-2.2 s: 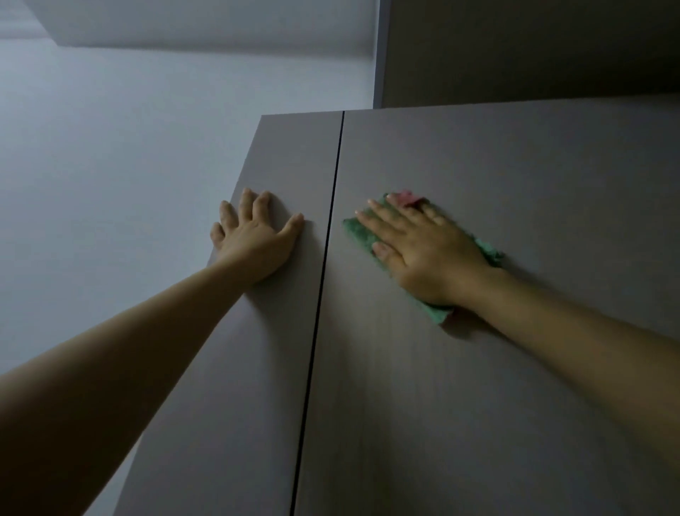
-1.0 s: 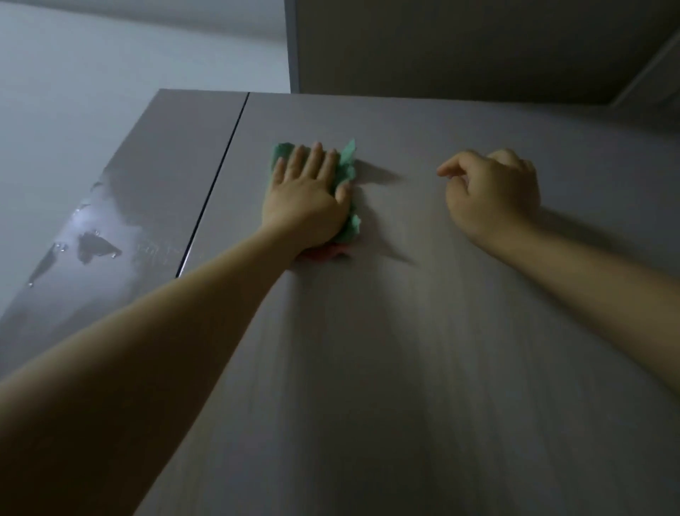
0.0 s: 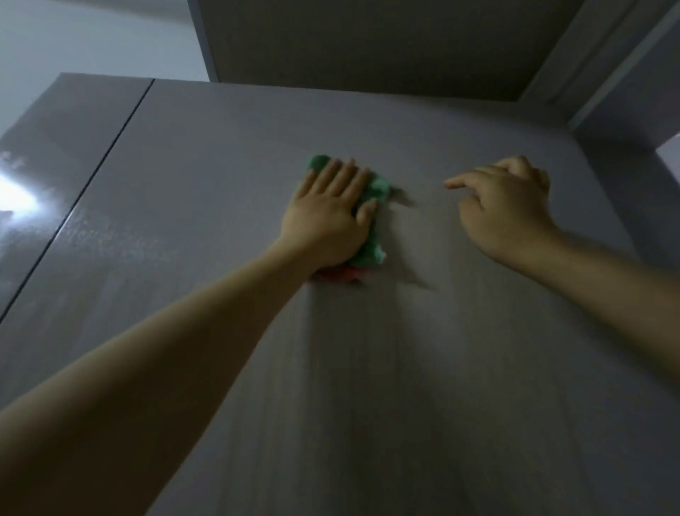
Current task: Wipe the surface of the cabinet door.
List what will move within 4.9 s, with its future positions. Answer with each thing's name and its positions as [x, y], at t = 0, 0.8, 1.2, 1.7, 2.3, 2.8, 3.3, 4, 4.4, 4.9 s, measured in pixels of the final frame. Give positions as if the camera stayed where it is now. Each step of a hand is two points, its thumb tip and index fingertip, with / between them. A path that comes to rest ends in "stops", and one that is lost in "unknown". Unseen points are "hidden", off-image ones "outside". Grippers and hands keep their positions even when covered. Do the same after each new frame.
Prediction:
green and pink cleaning cloth: [346, 218] [433, 228] [481, 228] [556, 298] [545, 266] [498, 299] [462, 377] [336, 340] [306, 343] [274, 393]
left hand: [374, 196]/[363, 160] [469, 209]/[450, 173] [523, 211]/[503, 174] [618, 298]/[603, 245] [597, 256]/[576, 213] [547, 291]/[524, 245] [510, 380]/[495, 318] [381, 327]/[362, 273] [353, 331]/[342, 276] [312, 400]/[328, 335]
right hand: [471, 198]/[445, 179] [601, 264]/[570, 239] [615, 275]/[603, 244] [642, 303]/[640, 258] [666, 351]/[661, 295] [621, 353]/[612, 308] [580, 349]/[567, 308] [510, 358]/[519, 322] [489, 355]/[519, 328] [370, 351]/[368, 321]

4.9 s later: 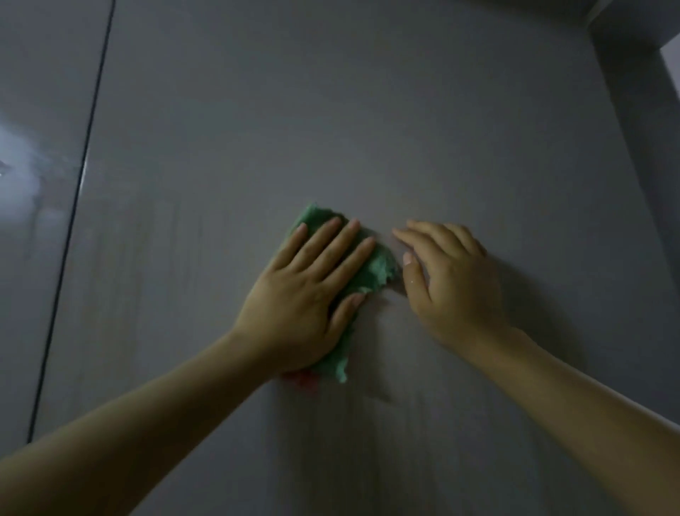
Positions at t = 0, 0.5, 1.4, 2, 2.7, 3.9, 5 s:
green and pink cleaning cloth: [327, 290] [259, 266] [148, 209] [121, 267] [18, 176] outside [36, 470]
left hand: [362, 292]/[366, 242] [285, 254]/[286, 206] [175, 186]/[166, 142] [152, 247]/[154, 195] [32, 147]/[11, 104] outside [64, 468]/[86, 396]
right hand: [408, 250]/[401, 227] [352, 247]/[348, 229] [280, 261]/[278, 237] [217, 251]/[217, 231] [162, 255]/[186, 231] [138, 296]/[137, 268] [171, 326]/[155, 283]

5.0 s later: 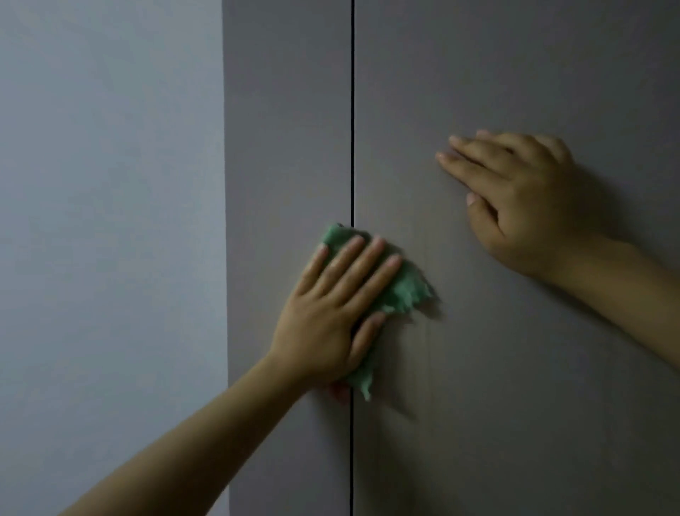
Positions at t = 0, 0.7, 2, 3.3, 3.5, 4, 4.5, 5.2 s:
green and pink cleaning cloth: [360, 301] [438, 314] [617, 334] outside outside outside outside outside
left hand: [380, 303]/[384, 251] [472, 314]/[474, 258] [656, 343]/[672, 279] outside outside outside outside outside
right hand: [468, 189]/[443, 147] [471, 179]/[442, 154] outside/[678, 161] outside outside outside outside outside

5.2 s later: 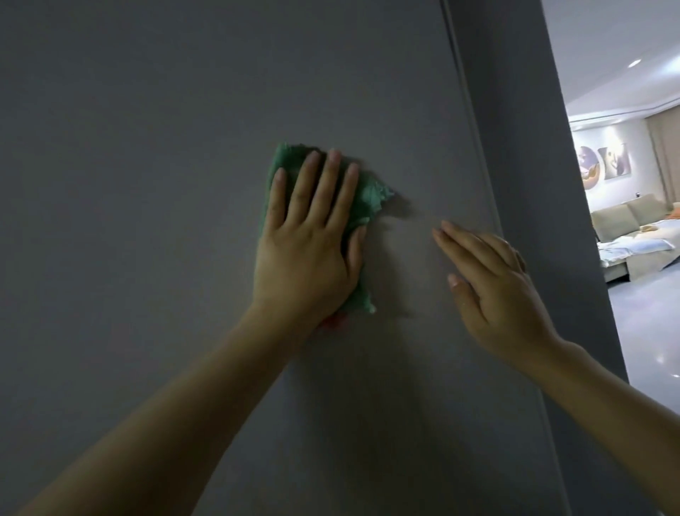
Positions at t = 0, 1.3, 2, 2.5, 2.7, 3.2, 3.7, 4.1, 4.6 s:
green and pink cleaning cloth: [323, 229] [456, 346] [439, 402] [449, 418] outside [414, 482] [350, 508] [338, 420] [299, 511]
left hand: [353, 220]/[341, 163] [481, 350]/[484, 296] [461, 396]/[449, 346] [468, 403]/[445, 356] outside/[428, 467] [431, 467]/[423, 415] [370, 480]/[352, 428] [363, 400]/[337, 351] [328, 487]/[302, 437]
right hand: [454, 269]/[442, 228] [551, 422]/[534, 393] [512, 473]/[527, 398] [516, 461]/[526, 398] [502, 461]/[524, 397] [501, 422]/[522, 381] [500, 388]/[524, 355] [482, 393]/[515, 362] [388, 410]/[402, 366]

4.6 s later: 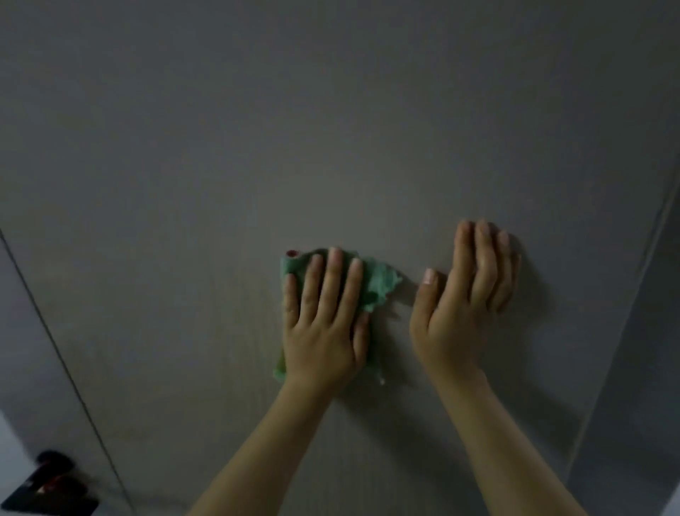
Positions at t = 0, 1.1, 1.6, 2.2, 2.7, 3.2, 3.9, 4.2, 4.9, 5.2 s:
green and pink cleaning cloth: [334, 311] [248, 272] [230, 294] [263, 314] [171, 309] [78, 314] outside outside [41, 351] [68, 327]
left hand: [362, 306]/[351, 257] [263, 246]/[217, 212] [255, 273]/[217, 230] [287, 300]/[256, 257] [203, 299]/[173, 257] [110, 303]/[89, 261] outside outside [72, 340]/[37, 306] [103, 319]/[72, 279]
right hand: [440, 266]/[473, 228] [431, 265]/[469, 229] [346, 273]/[364, 231] [347, 275]/[362, 232] [257, 294]/[264, 249] [144, 293]/[144, 252] [124, 300]/[130, 260] [132, 303]/[132, 262] [136, 311]/[130, 268] [183, 328]/[180, 290]

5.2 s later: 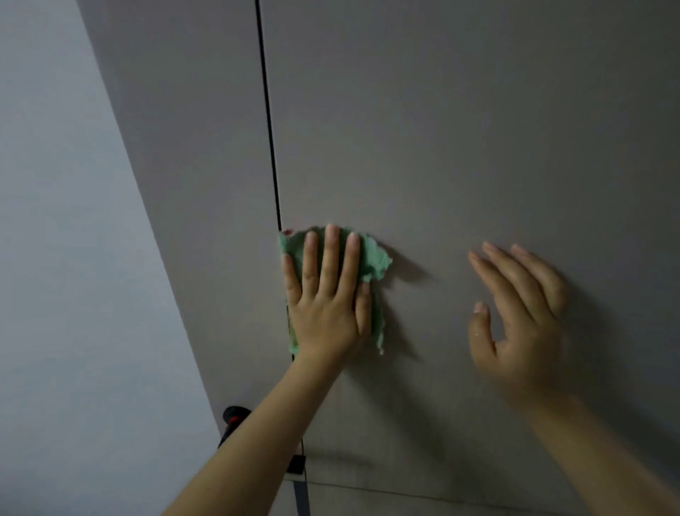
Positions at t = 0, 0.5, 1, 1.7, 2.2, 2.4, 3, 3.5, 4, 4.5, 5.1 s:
green and pink cleaning cloth: [334, 285] [384, 307] [390, 322] [521, 319] [564, 320] [628, 338] [654, 332] outside [433, 456] [381, 465] [383, 447]
left hand: [359, 278]/[344, 233] [371, 300]/[381, 256] [268, 270]/[244, 234] [373, 274]/[330, 238] [401, 266]/[354, 232] [420, 272]/[371, 235] [628, 307]/[617, 273] [675, 366]/[643, 369] [441, 371]/[423, 384] [319, 388]/[320, 408] [327, 439]/[323, 399]
right hand: [487, 292]/[481, 249] [406, 340]/[399, 298] [338, 328]/[340, 283] [480, 296]/[519, 259] [505, 298]/[543, 259] [573, 317]/[590, 275] [657, 308]/outside [660, 349]/[641, 344] [461, 463]/[420, 427] [465, 443]/[418, 374] [415, 445]/[403, 417]

